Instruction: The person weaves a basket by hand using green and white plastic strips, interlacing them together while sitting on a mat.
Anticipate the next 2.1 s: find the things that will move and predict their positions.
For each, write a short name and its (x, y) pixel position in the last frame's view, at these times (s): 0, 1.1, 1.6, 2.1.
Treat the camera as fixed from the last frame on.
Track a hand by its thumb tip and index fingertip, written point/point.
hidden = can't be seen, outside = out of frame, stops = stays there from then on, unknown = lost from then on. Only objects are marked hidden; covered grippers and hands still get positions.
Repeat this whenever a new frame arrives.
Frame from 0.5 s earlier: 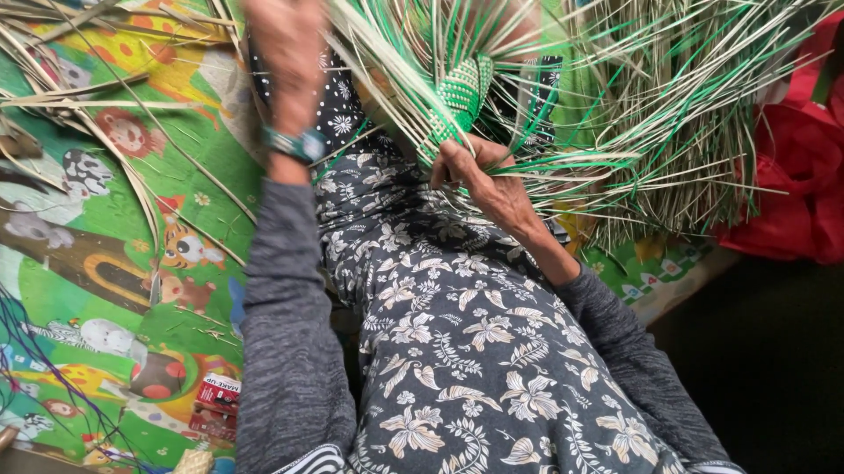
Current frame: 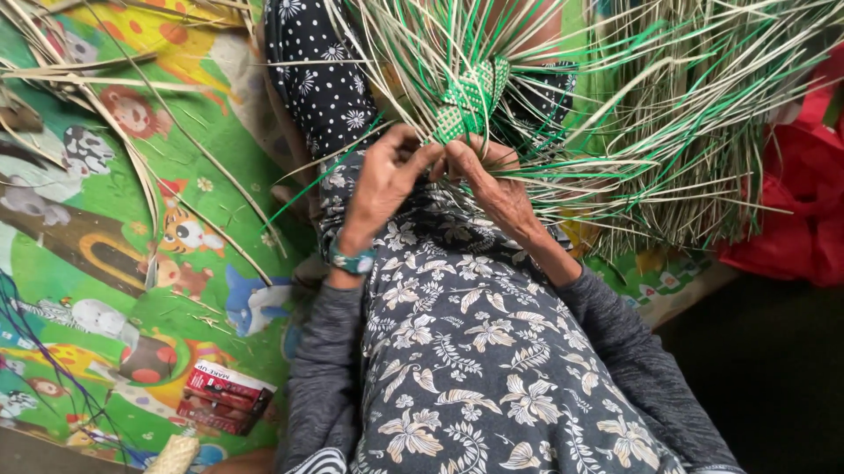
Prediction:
partly woven green and white basket: (468, 100) (473, 82) (478, 81) (476, 108)
left hand: (434, 144)/(426, 137) (436, 114)/(427, 123) (444, 123)/(437, 129) (444, 119)/(436, 136)
right hand: (445, 142)/(444, 174) (442, 135)/(431, 109) (443, 123)/(446, 121) (366, 288)/(370, 279)

